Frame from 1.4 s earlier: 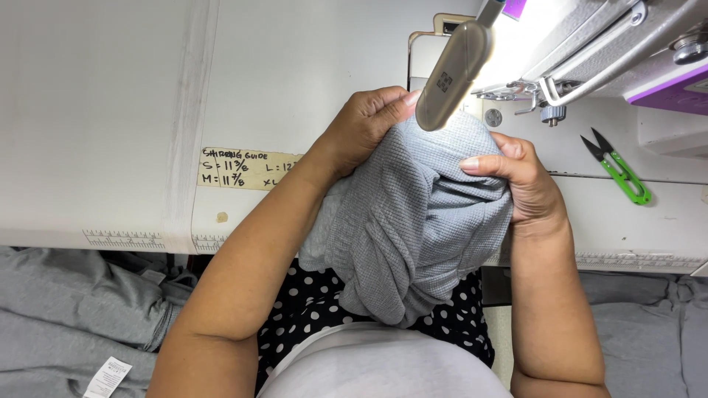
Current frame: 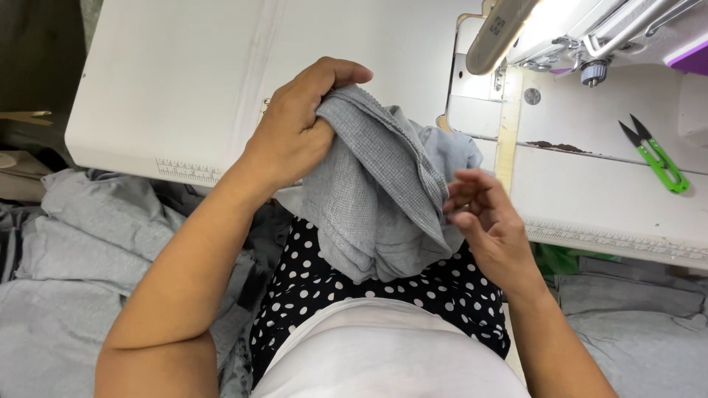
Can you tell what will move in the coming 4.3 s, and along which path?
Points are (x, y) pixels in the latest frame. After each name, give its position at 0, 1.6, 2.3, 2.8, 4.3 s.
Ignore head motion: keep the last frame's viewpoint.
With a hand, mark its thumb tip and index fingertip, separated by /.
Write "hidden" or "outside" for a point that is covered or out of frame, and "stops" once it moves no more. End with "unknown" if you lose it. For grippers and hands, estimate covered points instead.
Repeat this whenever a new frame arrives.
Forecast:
grey waffle-knit pants: (382, 188) (245, 90) (288, 108) (295, 95) (305, 95)
right hand: (457, 221)/(458, 177) (399, 169)/(403, 181) (444, 171)/(447, 145) (454, 162)/(463, 137) (471, 148)/(472, 126)

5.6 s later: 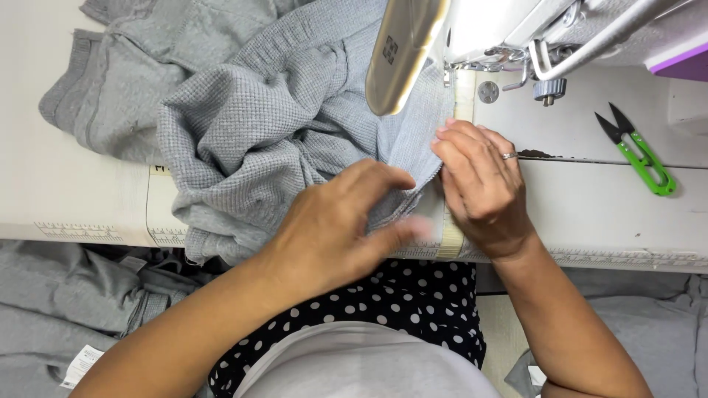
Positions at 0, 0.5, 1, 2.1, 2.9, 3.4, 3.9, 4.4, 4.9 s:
grey waffle-knit pants: (260, 116) (247, 115) (263, 127) (243, 106) (235, 94) (236, 108) (233, 115) (227, 118) (250, 110)
left hand: (418, 231)/(406, 182) (382, 161)/(389, 124) (427, 239)/(414, 227) (419, 140)/(423, 93) (416, 105)/(424, 65) (384, 169)/(385, 160) (383, 134)/(393, 135) (425, 130)/(420, 102) (382, 99)/(370, 101)
right hand: (450, 151)/(434, 145) (459, 118)/(462, 88) (453, 171)/(437, 160) (445, 146)/(433, 142) (452, 117)/(436, 114) (451, 118)/(441, 113) (456, 116)/(448, 110) (466, 117)/(475, 108) (423, 149)/(436, 108)

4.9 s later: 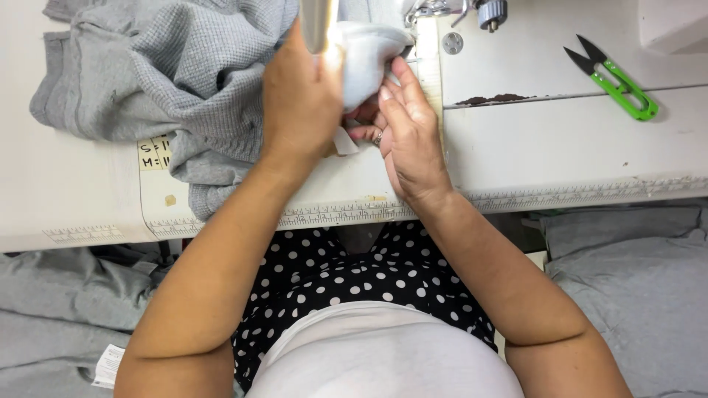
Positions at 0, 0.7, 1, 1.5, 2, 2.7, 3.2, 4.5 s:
grey waffle-knit pants: (216, 77) (205, 63) (201, 61) (231, 97) (199, 81) (233, 101) (219, 92) (209, 83)
left hand: (334, 48)/(325, 54) (288, 30)/(302, 32) (301, 35)/(306, 39) (393, 147)/(395, 145) (366, 91)/(369, 91) (424, 144)/(398, 156) (381, 101)/(389, 64) (349, 41)/(369, 23)
right hand: (383, 92)/(395, 56) (358, 89)/(373, 51) (354, 116)/(374, 69) (382, 182)/(362, 160) (322, 191)/(310, 127) (407, 142)/(396, 114) (413, 120)/(390, 118) (409, 65)/(387, 71)

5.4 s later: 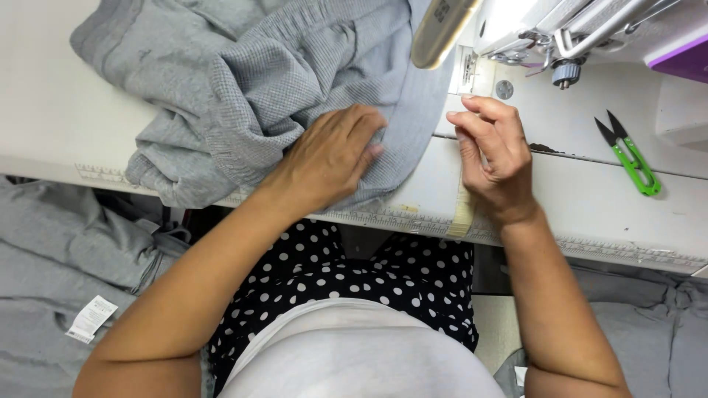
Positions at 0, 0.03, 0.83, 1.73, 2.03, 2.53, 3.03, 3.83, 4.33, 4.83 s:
grey waffle-knit pants: (271, 94) (269, 96) (281, 130) (284, 135) (282, 134) (282, 129) (282, 126) (290, 113) (297, 114) (308, 117)
left hand: (382, 149)/(382, 127) (374, 146)/(378, 128) (403, 199)/(403, 132) (409, 202)/(408, 126) (408, 202)/(403, 125) (408, 204)/(398, 123) (406, 206)/(406, 128) (399, 197)/(397, 143) (391, 57)/(380, 65) (379, 42)/(359, 69)
right hand: (460, 127)/(451, 115) (449, 128)/(438, 116) (424, 180)/(418, 176) (424, 178)/(420, 167) (423, 177)/(418, 156) (416, 178)/(421, 155) (419, 180)/(420, 154) (446, 116)/(462, 100) (473, 115)/(479, 88) (502, 108)/(496, 96)

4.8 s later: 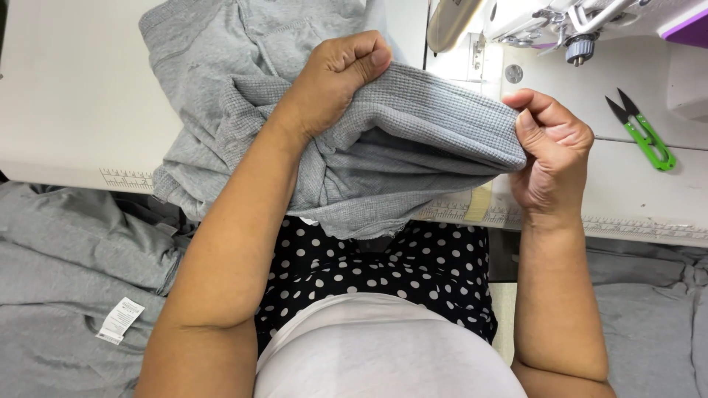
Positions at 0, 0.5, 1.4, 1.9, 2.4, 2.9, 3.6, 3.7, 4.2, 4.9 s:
grey waffle-knit pants: (321, 127) (320, 128) (325, 132) (353, 135) (357, 137) (339, 127) (340, 125) stops
left hand: (392, 51)/(372, 78) (398, 124)/(380, 98) (382, 131)/(348, 64) (382, 115)/(380, 75) (360, 87)/(377, 63) (429, 166)/(415, 141) (414, 159)/(407, 147) (414, 160)/(407, 147) (416, 163)/(408, 149) (445, 161)/(428, 146)
right hand: (516, 112)/(509, 101) (492, 123)/(492, 120) (461, 110)/(464, 110) (527, 116)/(520, 130) (496, 133)/(490, 137) (453, 118)/(445, 124) (474, 122)/(462, 133) (474, 122)/(463, 134) (471, 122)/(457, 132) (469, 113)/(459, 128)

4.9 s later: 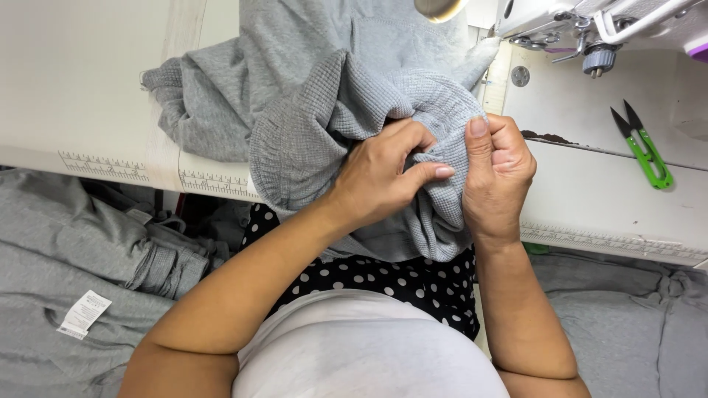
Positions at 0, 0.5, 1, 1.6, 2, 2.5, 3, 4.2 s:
grey waffle-knit pants: (337, 116) (346, 113) (346, 110) (348, 113) (351, 113) (351, 109) (369, 123) (365, 114)
left hand: (451, 169)/(432, 151) (445, 150)/(444, 146) (447, 150)/(445, 144) (443, 133)/(432, 125) (439, 145)/(437, 124) (444, 207)/(477, 191) (438, 194)/(423, 202) (404, 149)/(407, 141)
right hand: (479, 117)/(467, 132) (489, 105)/(472, 123) (492, 106)/(476, 115) (431, 207)/(423, 187) (463, 187)/(495, 165) (467, 212)/(478, 201) (465, 201)/(470, 191) (493, 190)/(492, 174)

